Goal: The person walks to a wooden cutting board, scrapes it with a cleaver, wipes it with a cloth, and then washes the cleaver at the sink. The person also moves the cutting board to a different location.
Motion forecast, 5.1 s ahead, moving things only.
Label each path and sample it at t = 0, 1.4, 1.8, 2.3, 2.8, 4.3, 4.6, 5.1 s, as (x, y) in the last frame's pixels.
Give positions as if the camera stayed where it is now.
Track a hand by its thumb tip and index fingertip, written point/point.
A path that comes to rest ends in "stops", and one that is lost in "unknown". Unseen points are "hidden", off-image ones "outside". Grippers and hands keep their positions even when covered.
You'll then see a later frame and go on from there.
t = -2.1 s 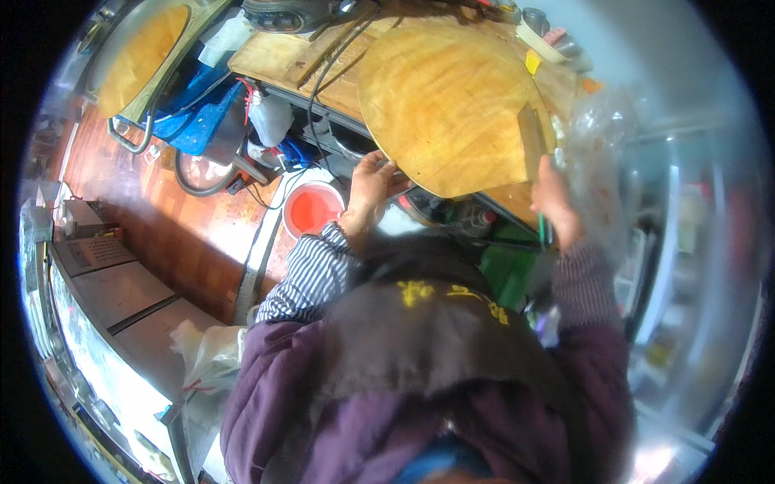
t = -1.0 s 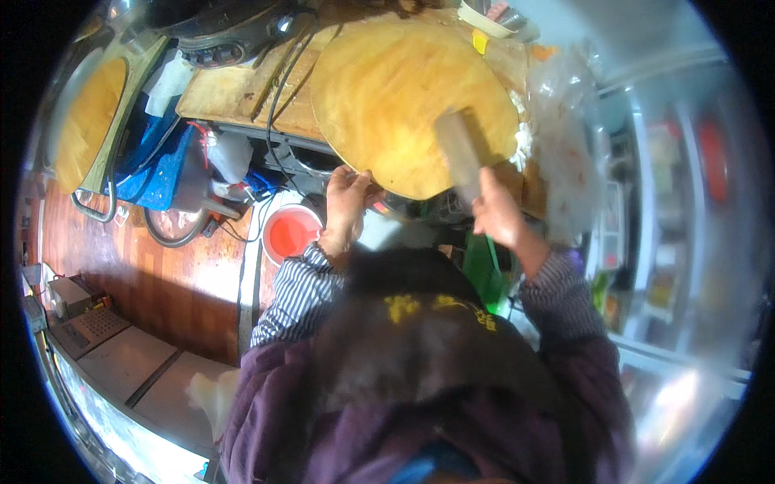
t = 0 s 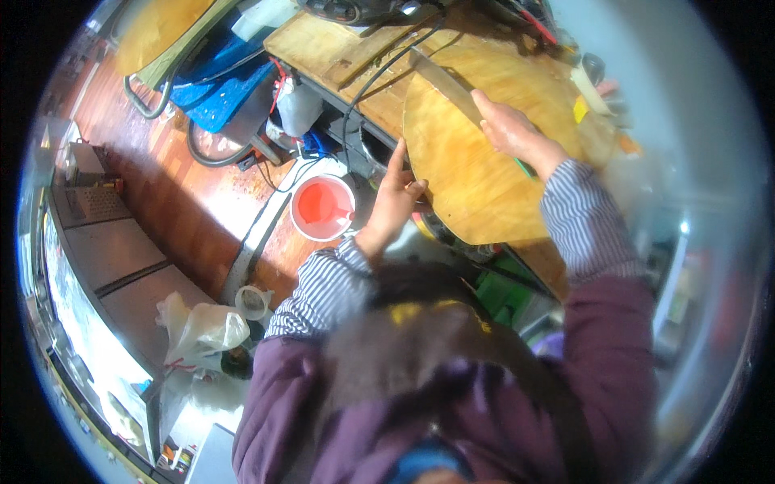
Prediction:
cleaver with green and black handle: (460, 99) (482, 216) (521, 122) (486, 215) (559, 206) (596, 308) (626, 296) (648, 215)
left hand: (423, 182)/(402, 142) (419, 207)/(430, 198) (426, 204)/(441, 200) (428, 199)/(443, 197) (436, 201)/(452, 199) (489, 258)/(494, 254) (601, 156)/(584, 150) (649, 207)/(646, 203)
right hand: (489, 119)/(475, 94) (527, 211)/(499, 206) (544, 145)/(536, 119) (523, 231)/(504, 216) (556, 239)/(565, 214) (589, 326)/(601, 304) (618, 307)/(626, 293) (631, 239)/(651, 222)

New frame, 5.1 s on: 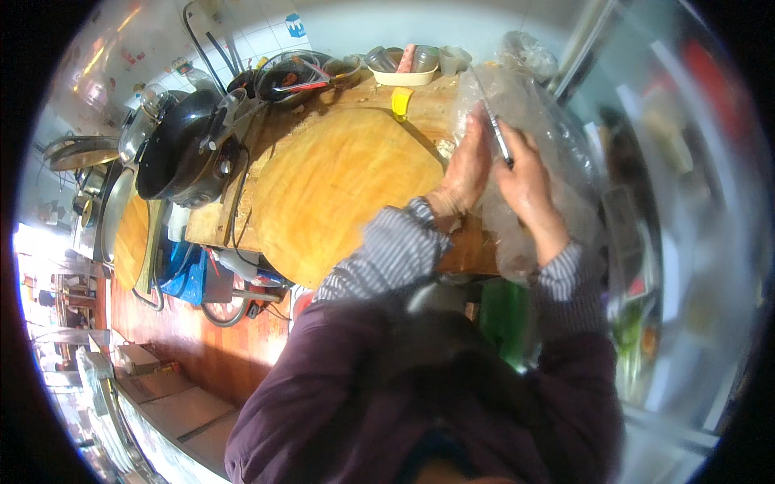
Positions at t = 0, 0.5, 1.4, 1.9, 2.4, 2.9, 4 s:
cleaver with green and black handle: (492, 117) (493, 156) (507, 153) (556, 174) (570, 234) (534, 195) (541, 261)
left hand: (466, 115)/(487, 110) (453, 110)/(491, 106) (421, 105)/(483, 96) (437, 131)/(450, 130) (468, 206)/(472, 202) (503, 197)/(507, 199) (489, 169)/(497, 175)
right hand: (502, 157)/(503, 119) (507, 227)/(510, 181) (532, 169)/(524, 160) (573, 202)/(569, 184) (576, 265)/(573, 247) (539, 231)/(537, 208) (553, 296)/(547, 276)

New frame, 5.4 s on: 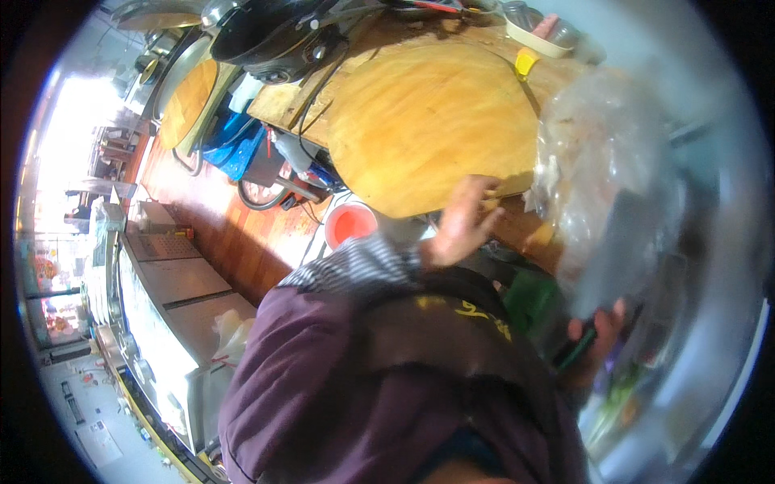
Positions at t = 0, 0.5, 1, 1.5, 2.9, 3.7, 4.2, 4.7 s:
round wooden cutting board: (430, 127) (435, 132) (431, 127) (381, 173) (271, 335) (302, 449) (314, 483) (312, 480)
cleaver with green and black handle: (612, 264) (521, 238) (542, 248) (572, 258) (387, 191) (237, 261) (195, 331) (210, 402)
left hand: (498, 213)/(495, 185) (350, 187)/(371, 188) (356, 144)/(379, 142) (273, 230)/(295, 216) (284, 397)/(284, 386) (319, 473)/(322, 475) outside outside
right hand: (603, 311)/(607, 284) (537, 280)/(531, 259) (547, 297)/(547, 270) (570, 310)/(576, 280) (401, 204)/(399, 180) (230, 263)/(230, 258) (196, 326)/(197, 324) (207, 399)/(208, 396)

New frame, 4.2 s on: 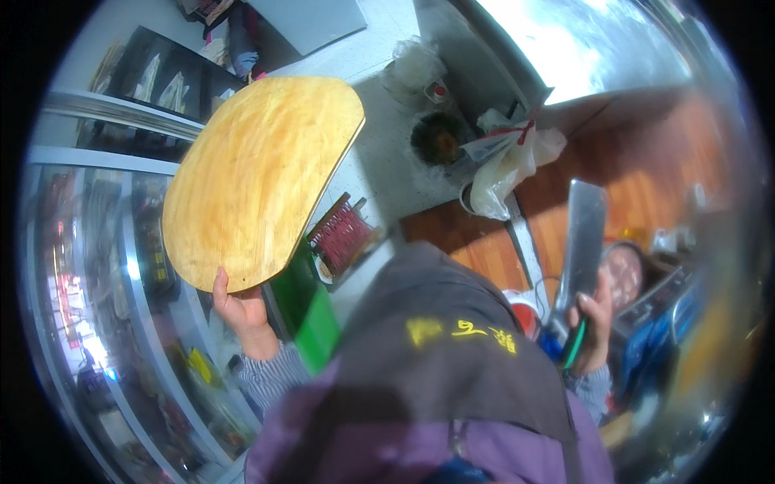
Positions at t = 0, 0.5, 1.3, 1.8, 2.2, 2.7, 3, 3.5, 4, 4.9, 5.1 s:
round wooden cutting board: (258, 181) (262, 120) outside outside outside outside outside outside outside outside outside
cleaver with green and black handle: (582, 254) (470, 100) outside outside outside outside outside outside outside outside outside
left hand: (219, 269)/(215, 252) (222, 179)/(224, 173) (200, 21)/(204, 24) outside outside outside outside outside outside unknown
right hand: (583, 296)/(586, 265) (481, 119)/(483, 106) outside outside outside outside outside outside outside outside outside

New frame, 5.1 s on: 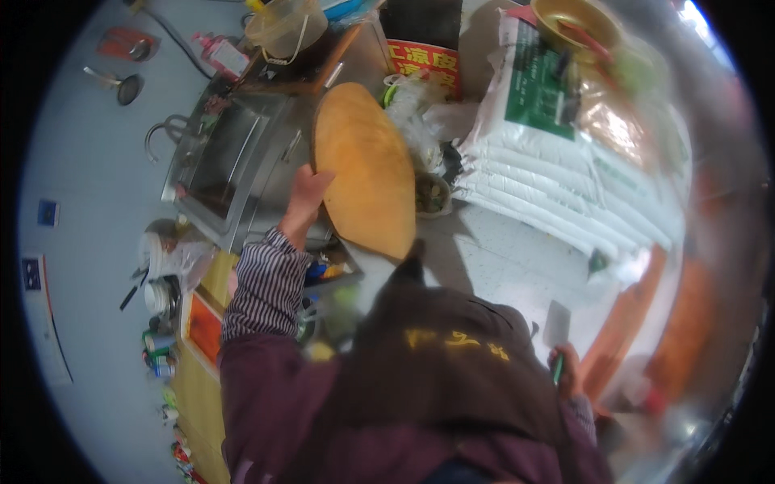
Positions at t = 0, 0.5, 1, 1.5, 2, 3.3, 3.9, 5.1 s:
round wooden cutting board: (366, 169) (394, 83) (421, 60) (413, 61) (426, 31) (435, 43) (421, 68) hidden
cleaver with green and black handle: (557, 332) (528, 327) (526, 295) (499, 288) (492, 279) hidden hidden hidden
left hand: (333, 175)/(337, 173) (375, 75)/(375, 81) (405, 50)/(403, 57) (401, 59)/(396, 64) (410, 31)/(411, 28) (420, 35)/(423, 34) (402, 56)/(405, 57) (352, 181)/(341, 161)
right hand: (558, 348)/(560, 345) (524, 349)/(525, 351) (523, 311)/(525, 311) (496, 300)/(499, 301) (491, 288)/(493, 289) (490, 289)/(492, 290) (504, 248)/(506, 251) (551, 226)/(551, 228)

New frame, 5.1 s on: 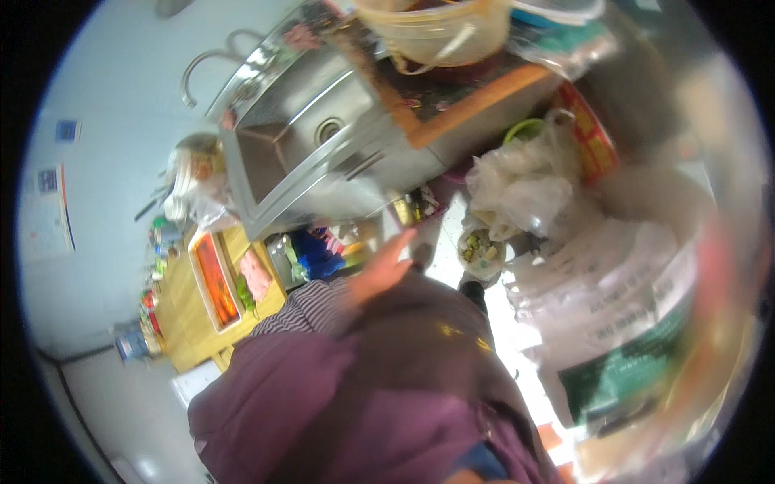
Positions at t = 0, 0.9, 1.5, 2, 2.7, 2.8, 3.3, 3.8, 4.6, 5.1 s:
cleaver with green and black handle: hidden (298, 132) (260, 150) (260, 122) (259, 135) (262, 133) (266, 118) (260, 132) (264, 143) (263, 141)
curved metal faucet: (203, 58) (203, 58) (203, 58) (223, 49) (177, 91) (178, 88) (186, 80) stops
left hand: (406, 262)/(410, 232) (294, 229)/(322, 206) (281, 171)/(287, 168) (278, 150)/(283, 147) (276, 158)/(281, 157) (280, 154)/(285, 152) (284, 160)/(288, 154) (277, 162)/(282, 159) (272, 180)/(277, 174) (273, 174)/(278, 168)
right hand: (521, 405)/(521, 404) (309, 173)/(317, 152) (278, 43)/(287, 39) (293, 43)/(298, 44) (221, 67)/(218, 80) (236, 65)/(229, 75) (268, 146)/(258, 125) (268, 156)/(259, 149) (271, 117)/(271, 105) (333, 28)/(337, 21)

